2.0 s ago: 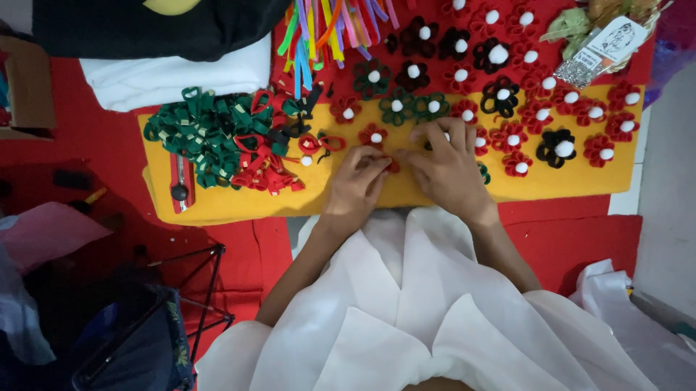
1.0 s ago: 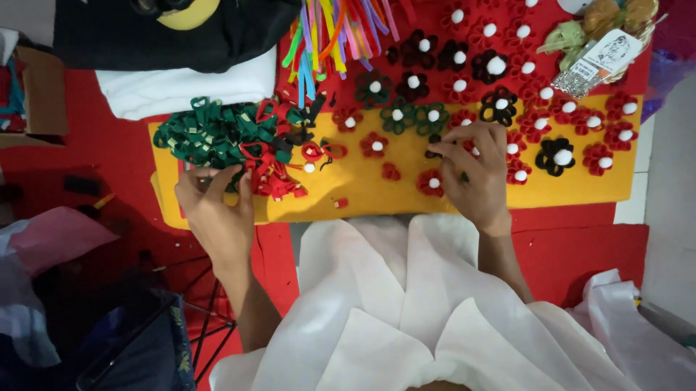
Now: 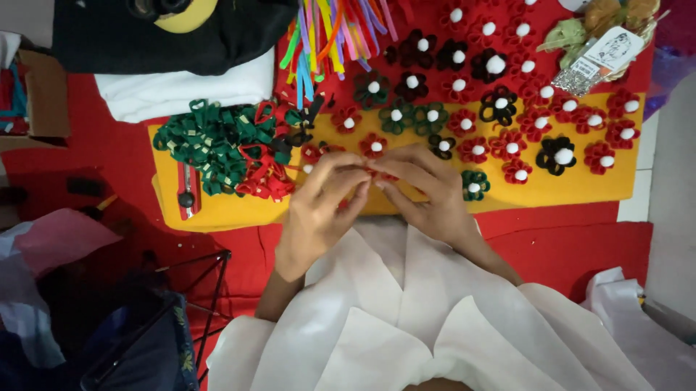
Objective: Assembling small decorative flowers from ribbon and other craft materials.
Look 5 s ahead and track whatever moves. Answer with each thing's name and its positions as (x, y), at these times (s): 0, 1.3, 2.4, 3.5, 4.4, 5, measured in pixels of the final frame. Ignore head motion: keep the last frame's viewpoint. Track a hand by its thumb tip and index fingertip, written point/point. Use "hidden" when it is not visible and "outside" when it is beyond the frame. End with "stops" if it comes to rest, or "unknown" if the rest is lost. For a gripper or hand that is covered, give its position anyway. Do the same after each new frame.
red ribbon loop: (370, 171) (390, 164) (390, 162) (390, 162) hidden hidden
red ribbon loop: hidden hidden hidden (262, 184) (358, 170) (389, 168)
left hand: (366, 176)/(369, 176) (390, 199)/(379, 167) (386, 207)/(375, 170) (272, 180)/(269, 181) (328, 178)/(326, 161) (382, 169)/(381, 168)
right hand: (377, 176)/(372, 163) (397, 157)/(395, 158) (409, 157)/(410, 159) (413, 157)/(399, 153) (357, 173)/(351, 158) (393, 169)/(391, 154)

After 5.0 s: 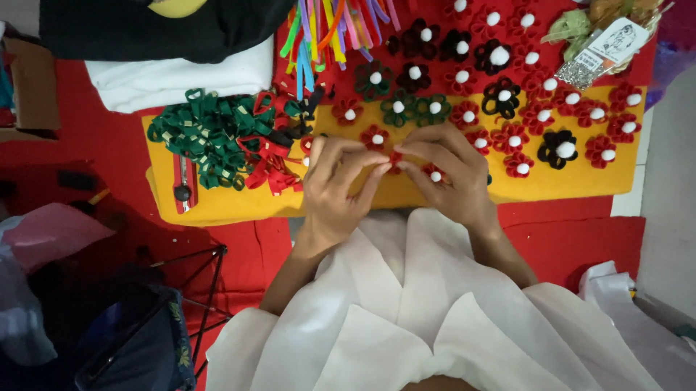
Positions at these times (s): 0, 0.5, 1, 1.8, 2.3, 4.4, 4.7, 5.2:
left hand: (386, 159)/(386, 158) (402, 158)/(401, 156) (384, 184)/(380, 159) (395, 174)/(385, 150) (394, 174)/(385, 154) (380, 182)/(371, 170) (380, 181)/(372, 171) (383, 185)/(379, 173)
right hand: (398, 159)/(396, 144) (417, 156)/(418, 155) (418, 163)/(422, 166) (415, 149)/(401, 149) (403, 152)/(408, 148) outside outside (492, 28)/(480, 21)

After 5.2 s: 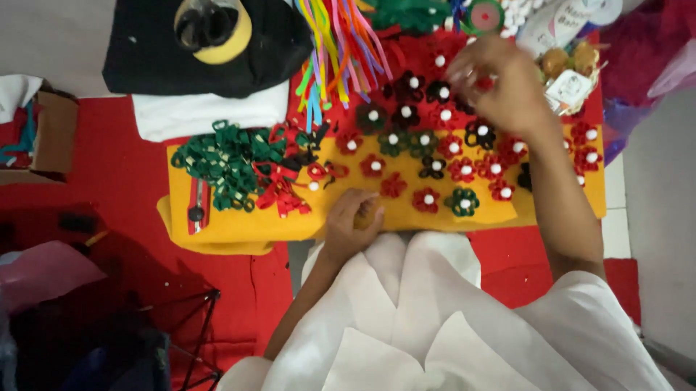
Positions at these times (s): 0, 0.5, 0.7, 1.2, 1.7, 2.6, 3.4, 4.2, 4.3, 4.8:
left hand: (381, 207)/(376, 197) (382, 211)/(379, 202) (384, 209)/(381, 201) (385, 198)/(382, 196) (374, 194)/(378, 192) (369, 196)/(373, 197) (371, 189)/(379, 192) (375, 199)/(380, 202) stops
right hand: (460, 80)/(450, 75) (399, 193)/(394, 184) (401, 198)/(396, 190) (416, 193)/(416, 187) (415, 193)/(413, 181) (504, 127)/(507, 115) (437, 127)/(430, 119) (384, 205)/(393, 179) (384, 201)/(393, 182) (451, 205)/(457, 174)

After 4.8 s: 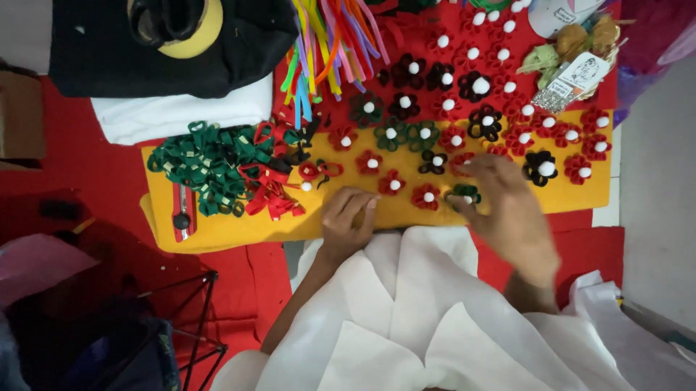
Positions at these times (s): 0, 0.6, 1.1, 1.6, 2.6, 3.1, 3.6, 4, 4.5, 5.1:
red ribbon flower: (391, 184) (391, 184) (391, 184) (390, 181) (401, 172) stops
small white pom-pom: (395, 185) (395, 185) (395, 185) (398, 181) (404, 175) (405, 170) stops
left hand: (372, 196)/(378, 200) (374, 196)/(382, 197) (375, 195)/(381, 197) (376, 194)/(379, 197) (376, 193)/(379, 198) (377, 192)/(381, 195) (389, 179)/(386, 178) (383, 180)/(384, 179) (296, 173)/(297, 167) (299, 160)/(293, 173)
right hand: (453, 202)/(461, 170) (423, 212)/(417, 193) (427, 206)/(428, 198) (387, 192)/(383, 178) (397, 175)/(398, 183) (398, 176)/(402, 166) (417, 164)/(422, 163) (418, 165)/(421, 161) (426, 166)/(423, 160) (403, 167)/(400, 156)

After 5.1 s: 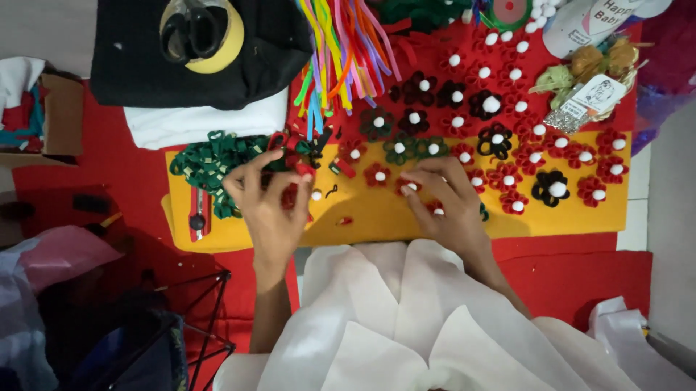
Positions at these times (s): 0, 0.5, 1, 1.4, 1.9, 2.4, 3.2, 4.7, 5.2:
red ribbon loop: (304, 171) (283, 166) (341, 160) (370, 157) (378, 169) (385, 181) (380, 213) hidden hidden
red ribbon loop: hidden (272, 159) (332, 159) (237, 126) (251, 143) stops
red ribbon loop: hidden hidden hidden hidden hidden hidden (300, 197) (344, 192) (359, 195)
left hand: (305, 174)/(300, 186) (270, 162)/(267, 162) (336, 166)/(335, 164) (271, 149)/(239, 136) (368, 166)/(367, 161) (376, 176)/(383, 174) (301, 200)/(301, 190) (344, 194)/(328, 203) (355, 194)/(349, 208)
right hand: (404, 185)/(402, 174) (413, 173)/(411, 159) (343, 164)/(343, 152) (368, 161)/(374, 149) (376, 177)/(381, 160) (393, 185)/(389, 180) (376, 217)/(379, 217) (373, 211)/(374, 194) (363, 203)/(364, 201)

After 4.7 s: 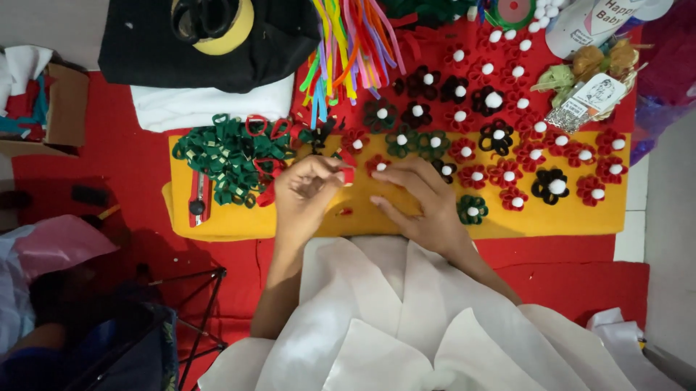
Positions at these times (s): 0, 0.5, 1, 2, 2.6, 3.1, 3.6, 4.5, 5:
red ribbon loop: (346, 175) (361, 176) (375, 187) (372, 198) (368, 200) (376, 201) stops
left hand: (345, 178)/(330, 185) (356, 177)/(350, 191) (363, 189)/(368, 185) (367, 212)/(370, 192) (369, 205)/(368, 199) (374, 207)/(372, 202) (375, 209)/(374, 198) (306, 189)/(318, 186) (276, 176)/(272, 171)
right hand: (374, 192)/(375, 175) (365, 184)/(366, 181) (380, 183)/(379, 179) (385, 211)/(383, 206) (389, 213)/(387, 207) (386, 212)/(384, 195) (389, 210)/(384, 194) (403, 206)/(397, 198) (406, 206)/(398, 194)

